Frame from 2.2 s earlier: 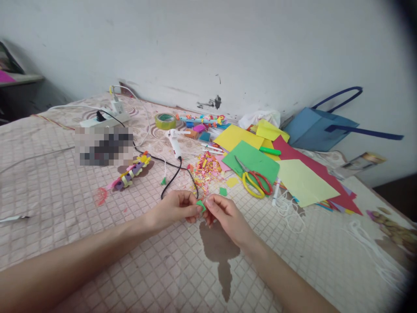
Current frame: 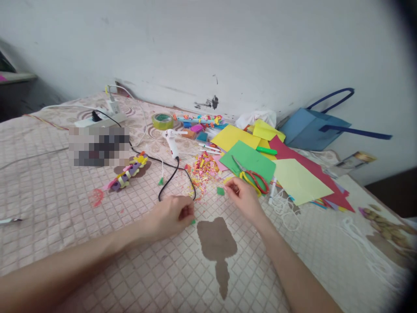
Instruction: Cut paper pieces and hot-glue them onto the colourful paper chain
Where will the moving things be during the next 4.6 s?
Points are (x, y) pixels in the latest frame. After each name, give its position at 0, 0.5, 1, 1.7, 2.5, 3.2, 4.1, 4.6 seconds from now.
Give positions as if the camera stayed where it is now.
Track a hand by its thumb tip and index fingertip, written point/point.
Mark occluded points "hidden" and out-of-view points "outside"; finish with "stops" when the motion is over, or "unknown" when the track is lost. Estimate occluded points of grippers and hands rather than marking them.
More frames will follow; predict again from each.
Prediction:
small green paper piece: (220, 191) (220, 191) (219, 190) (206, 200) (202, 206) (197, 203) (199, 206) (198, 208)
left hand: (191, 216)/(189, 220) (191, 205)/(195, 204) (193, 206)/(197, 206) (193, 208)/(201, 199) (198, 207)/(200, 207) (202, 209)/(197, 201) (202, 209)/(193, 212) (202, 211)/(191, 213)
right hand: (226, 187)/(225, 189) (224, 190)/(225, 191) (223, 191)/(224, 190) (208, 202)/(207, 193) (202, 204)/(203, 205) (200, 206)/(202, 210) (205, 198)/(201, 211) (201, 202)/(201, 213)

